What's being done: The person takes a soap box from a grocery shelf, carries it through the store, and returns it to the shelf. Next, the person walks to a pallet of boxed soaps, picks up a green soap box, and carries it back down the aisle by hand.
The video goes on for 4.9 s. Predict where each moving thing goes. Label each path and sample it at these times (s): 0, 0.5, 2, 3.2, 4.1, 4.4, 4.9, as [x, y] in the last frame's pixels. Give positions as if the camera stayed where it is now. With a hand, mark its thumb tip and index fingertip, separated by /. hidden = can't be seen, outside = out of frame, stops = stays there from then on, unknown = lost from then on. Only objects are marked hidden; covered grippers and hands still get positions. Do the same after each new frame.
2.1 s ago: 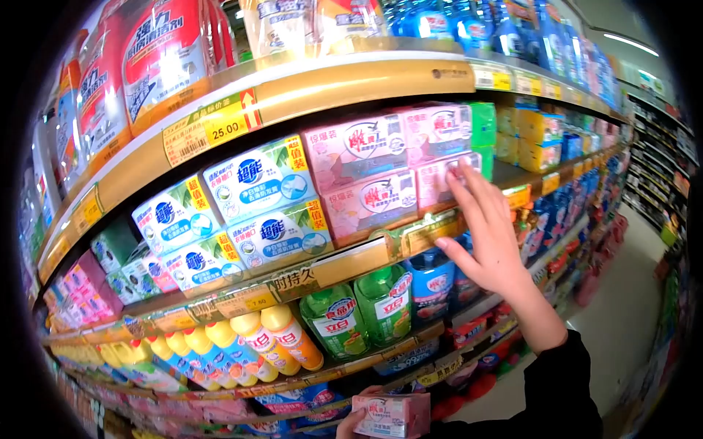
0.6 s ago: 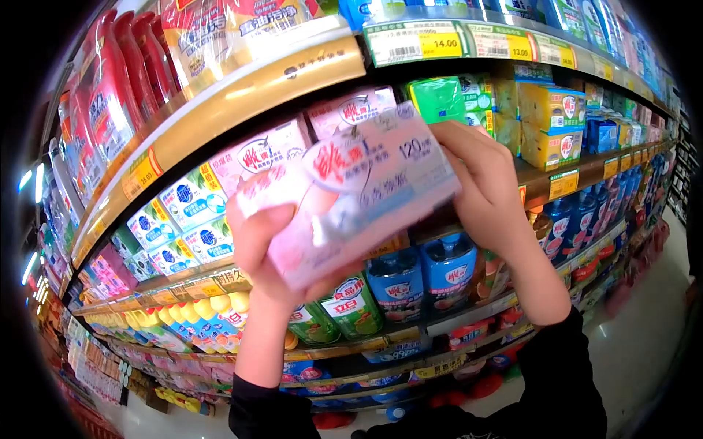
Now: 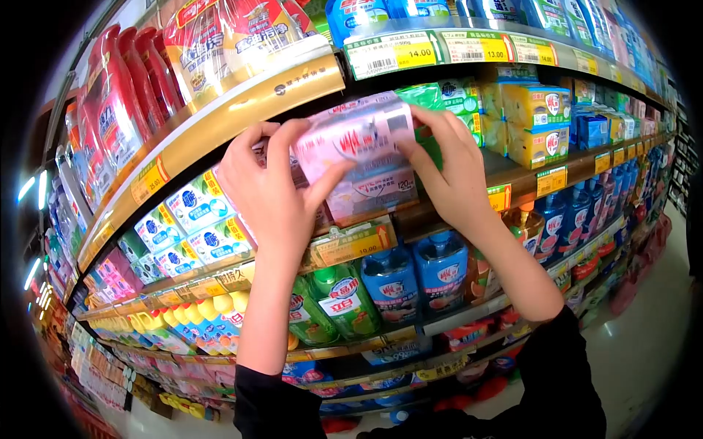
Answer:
left hand: [345, 166]/[304, 125] [370, 204]/[342, 150] outside outside outside outside [114, 425]/[116, 430]
right hand: [401, 146]/[410, 112] [375, 188]/[377, 130] outside [158, 420]/[156, 418] [126, 423]/[126, 421] [124, 427]/[125, 426] [107, 404]/[107, 403]

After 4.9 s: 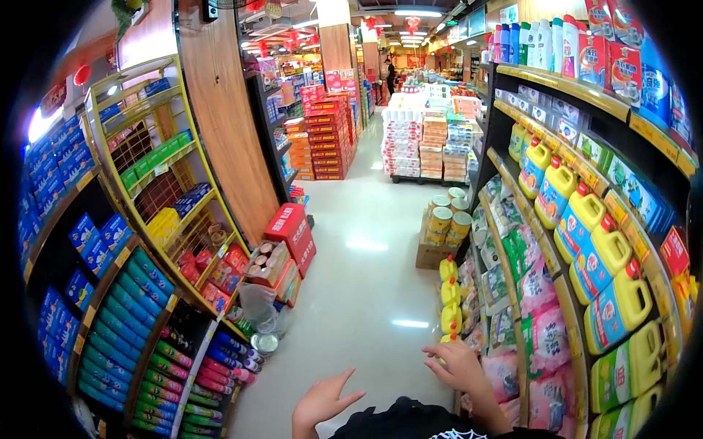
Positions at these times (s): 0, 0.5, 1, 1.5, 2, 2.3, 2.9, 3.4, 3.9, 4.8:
left hand: [364, 394]/[350, 369] [415, 342]/[405, 326] [374, 267]/[372, 257] [355, 185]/[355, 179] [375, 150]/[374, 147] [395, 192]/[397, 195] [389, 149]/[393, 150] [373, 145]/[377, 147] [382, 130]/[385, 131] [406, 123]/[409, 126]
right hand: [427, 364]/[428, 353] [458, 341]/[458, 334] [419, 263]/[420, 253] [369, 190]/[369, 183] [395, 146]/[397, 144] [399, 204]/[397, 206] [389, 151]/[391, 154] [373, 146]/[373, 147] [383, 133]/[385, 134] [405, 131]/[407, 134]

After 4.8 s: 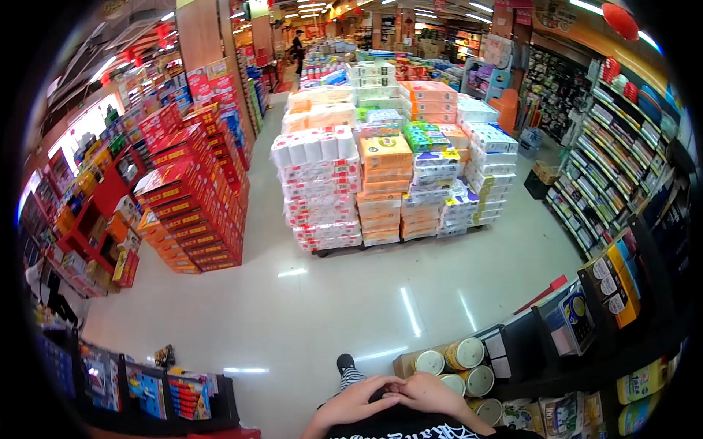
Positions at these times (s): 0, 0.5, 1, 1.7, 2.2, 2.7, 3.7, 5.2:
pink soap box: hidden hidden hidden [370, 126] [370, 126] [370, 126] [375, 124] [379, 160]
left hand: [396, 399]/[401, 383] [349, 314]/[358, 307] [346, 251]/[353, 247] [404, 175]/[407, 177] [384, 137]/[389, 140] [359, 127]/[363, 129] [378, 120]/[369, 110] [377, 152]/[370, 147]
right hand: [391, 398]/[395, 393] [350, 320]/[358, 325] [342, 260]/[350, 267] [399, 186]/[399, 194] [383, 150]/[383, 155] [367, 138]/[371, 141] [376, 111]/[378, 104] [386, 147]/[378, 141]

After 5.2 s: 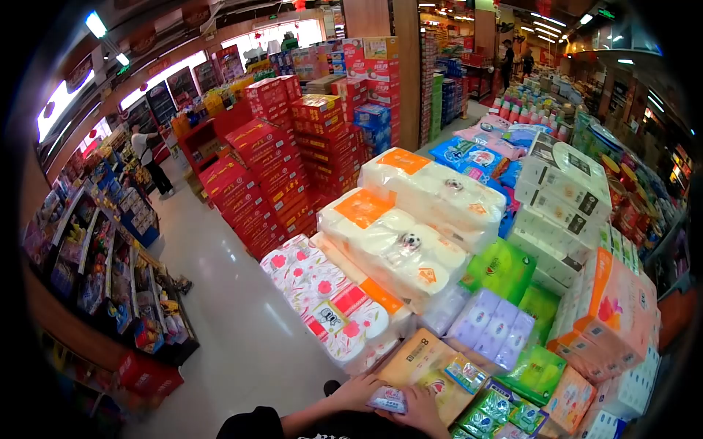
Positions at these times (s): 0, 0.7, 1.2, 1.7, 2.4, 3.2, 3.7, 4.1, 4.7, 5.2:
pink soap box: [388, 399] [381, 401] outside outside [155, 431] [133, 434] outside outside [109, 434] hidden
left hand: [373, 406]/[383, 383] [356, 408]/[359, 394] outside outside outside/[143, 438] unknown
right hand: [393, 413]/[402, 391] [385, 409]/[389, 394] outside/[230, 438] outside [135, 423]/[144, 430] [117, 429]/[124, 433] unknown

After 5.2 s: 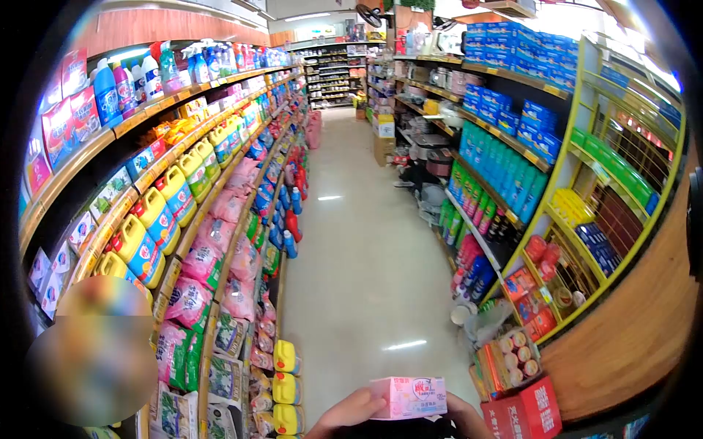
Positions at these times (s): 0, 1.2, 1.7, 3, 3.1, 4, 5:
pink soap box: [408, 397] [395, 231] [390, 203] [358, 150] [361, 153] [348, 125] [329, 97]
left hand: [382, 405]/[394, 393] [374, 235]/[377, 244] [375, 186]/[384, 200] [344, 156]/[346, 160] [349, 150]/[350, 153] [339, 124]/[342, 126] [328, 101]/[321, 96]
right hand: [420, 390]/[408, 395] [409, 216]/[398, 225] [403, 208]/[395, 216] [367, 137]/[360, 145] [371, 151]/[363, 158] [357, 121]/[352, 127] [337, 98]/[335, 97]

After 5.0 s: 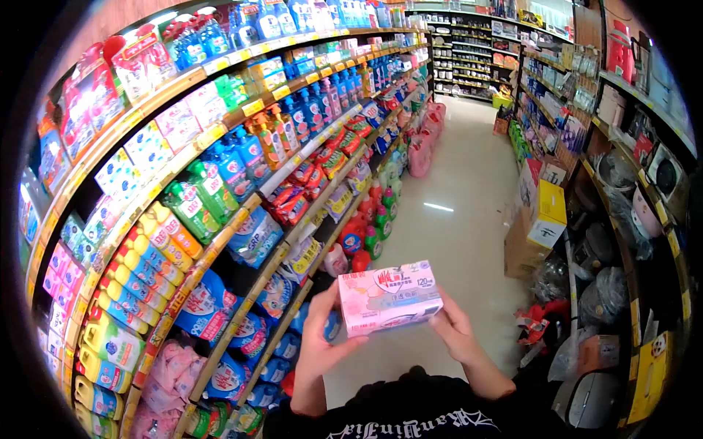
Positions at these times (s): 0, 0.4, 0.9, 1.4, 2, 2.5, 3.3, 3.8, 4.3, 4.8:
pink soap box: [389, 297] [430, 232] [402, 154] [342, 141] [293, 146] [265, 168] [198, 140] [178, 119] [172, 113] [170, 123]
left hand: [366, 337]/[339, 283] [413, 270]/[386, 223] [382, 172]/[371, 151] [332, 157]/[320, 150] [298, 159]/[276, 162] [276, 183]/[255, 185] [196, 154]/[173, 154] [181, 136]/[159, 129] [170, 123]/[149, 116] [181, 149]/[160, 139]
right hand: [427, 320]/[427, 282] [457, 257]/[459, 220] [419, 179]/[429, 150] [360, 148]/[363, 131] [315, 141]/[304, 134] [285, 157]/[271, 152] [219, 141]/[210, 119] [195, 119]/[193, 102] [185, 114]/[183, 94] [175, 122]/[168, 108]

